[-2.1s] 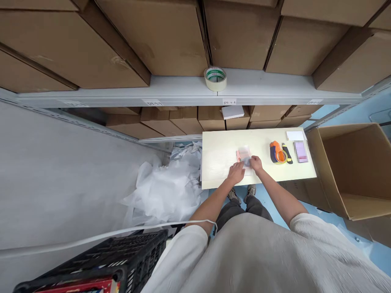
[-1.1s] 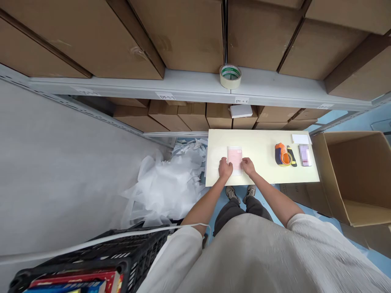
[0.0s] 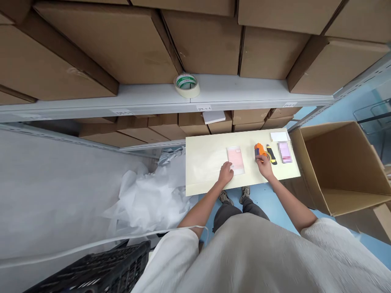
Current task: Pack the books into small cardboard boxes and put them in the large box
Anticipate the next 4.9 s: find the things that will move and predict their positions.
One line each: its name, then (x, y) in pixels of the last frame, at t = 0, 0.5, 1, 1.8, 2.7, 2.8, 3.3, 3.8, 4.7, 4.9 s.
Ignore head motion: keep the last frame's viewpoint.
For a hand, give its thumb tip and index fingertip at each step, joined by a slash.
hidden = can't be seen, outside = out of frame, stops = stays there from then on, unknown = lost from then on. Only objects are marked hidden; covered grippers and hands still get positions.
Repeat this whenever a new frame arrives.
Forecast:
black and yellow utility knife: (271, 154) (271, 154) (271, 152) (245, 155) (221, 160) (220, 159) (217, 159) (218, 165) (221, 180) (221, 183)
left hand: (230, 170)/(234, 164) (244, 168)/(248, 162) (245, 168)/(248, 163) (223, 172)/(227, 166) (212, 166)/(214, 155) (213, 166)/(214, 155) (213, 166)/(213, 154) (213, 166)/(214, 154) (214, 170)/(214, 163) (215, 176)/(215, 163)
right hand: (257, 159)/(255, 157) (273, 156)/(273, 154) (272, 158)/(271, 153) (247, 157)/(245, 155) (224, 163)/(225, 162) (222, 163)/(224, 161) (218, 164)/(221, 162) (219, 170)/(222, 167) (221, 186)/(224, 183) (222, 188)/(225, 185)

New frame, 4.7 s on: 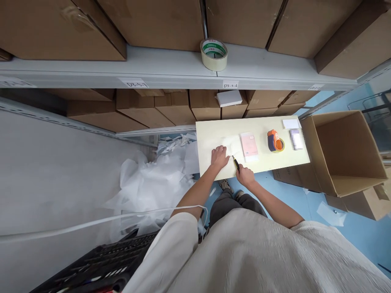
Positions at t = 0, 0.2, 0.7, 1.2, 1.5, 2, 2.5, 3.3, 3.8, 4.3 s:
black and yellow utility knife: (237, 165) (238, 168) (241, 176) (248, 154) (253, 144) (276, 121) (289, 69) (294, 69) stops
left hand: (228, 156)/(227, 148) (228, 162)/(227, 149) (228, 162)/(225, 151) (223, 163)/(225, 153) (222, 164)/(224, 153) (221, 164)/(223, 153) (224, 163)/(222, 151) (225, 161)/(224, 151) (226, 148)/(226, 138) (227, 148)/(222, 137)
right hand: (238, 171)/(239, 169) (238, 172)/(240, 171) (243, 181)/(243, 178) (248, 156)/(248, 160) (253, 148)/(253, 151) (280, 123)/(273, 123) (296, 76)/(291, 68) (262, 123)/(254, 121) (235, 146)/(232, 139) (233, 148)/(232, 138)

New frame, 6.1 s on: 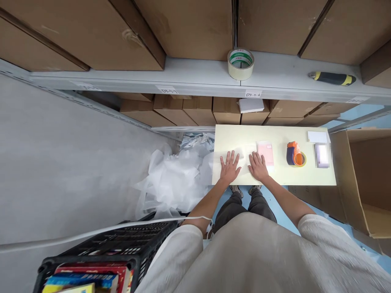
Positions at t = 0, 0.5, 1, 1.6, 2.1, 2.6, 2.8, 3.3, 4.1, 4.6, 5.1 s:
small pink book in clear wrap: (265, 155) (265, 155) (265, 155) (265, 155) (265, 155) (265, 155) (265, 155) (264, 155) (257, 156) (248, 156) (238, 151)
clear plastic wrap sheet: (227, 160) (225, 163) (224, 162) (194, 166) (165, 181) hidden hidden hidden hidden hidden hidden
left hand: (240, 167)/(239, 154) (239, 167)/(237, 154) (234, 168)/(235, 162) (201, 173)/(204, 165) (170, 184)/(173, 177) (182, 184)/(182, 183) (188, 175)/(188, 172) (235, 155)/(239, 149) (246, 157)/(249, 155) (241, 161)/(241, 155) (232, 158)/(233, 152)
right hand: (249, 166)/(249, 154) (250, 166)/(250, 154) (250, 166)/(250, 154) (251, 166)/(252, 154) (251, 165)/(251, 153) (252, 165)/(252, 153) (252, 165)/(252, 153) (266, 161)/(266, 154) (265, 157)/(264, 153) (256, 159)/(255, 156) (244, 153)/(245, 152)

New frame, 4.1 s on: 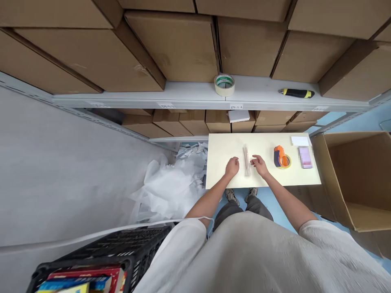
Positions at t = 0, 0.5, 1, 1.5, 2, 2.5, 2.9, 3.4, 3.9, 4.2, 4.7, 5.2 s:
small pink book in clear wrap: (246, 160) (239, 161) (230, 157) (218, 147) (219, 149) (220, 142) stops
left hand: (236, 162)/(239, 159) (232, 165)/(232, 160) (224, 163)/(225, 158) (215, 163)/(217, 155) (216, 163)/(218, 156) (220, 171)/(221, 162) (224, 200)/(222, 189) outside/(173, 288) outside unknown
right hand: (254, 160)/(252, 157) (246, 164)/(246, 161) (235, 159)/(236, 157) (223, 149)/(224, 148) (228, 152)/(227, 150) (237, 162)/(236, 161) (232, 181)/(229, 180) (180, 273)/(177, 269) outside unknown

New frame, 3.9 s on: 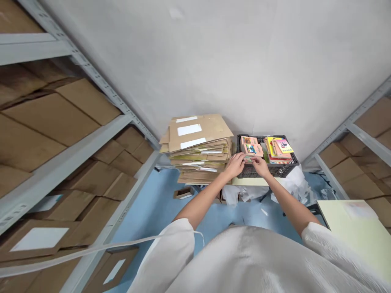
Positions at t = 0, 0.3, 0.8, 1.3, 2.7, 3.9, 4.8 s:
small cardboard box with white labels: (199, 131) (199, 131) (200, 133) (209, 127) (368, 224) (341, 229) (360, 233)
left hand: (243, 162)/(248, 155) (218, 149)/(223, 144) (202, 146)/(205, 140) (206, 144)/(213, 135) (364, 228)/(373, 239) (337, 201)/(337, 201) (353, 205)/(353, 202)
right hand: (252, 160)/(250, 160) (234, 144)/(231, 143) (222, 135)/(225, 132) (232, 131)/(235, 124) outside (375, 252)/(383, 260) outside

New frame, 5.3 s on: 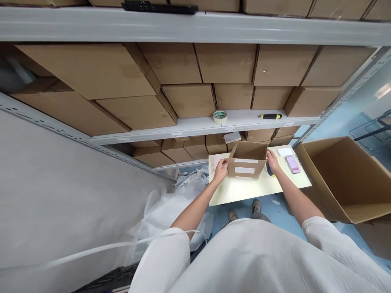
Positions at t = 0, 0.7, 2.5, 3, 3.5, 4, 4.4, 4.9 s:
orange and blue tape dispenser: (269, 169) (269, 169) (269, 169) (269, 169) (269, 169) (270, 164) (270, 165) (271, 154)
small cardboard box with white labels: (247, 161) (248, 163) (247, 167) (241, 169) (245, 171) (248, 168) stops
left hand: (226, 163)/(228, 160) (236, 168)/(236, 165) (234, 166)/(231, 158) (228, 168)/(224, 160) (235, 169)/(233, 162) (249, 174)/(249, 166) stops

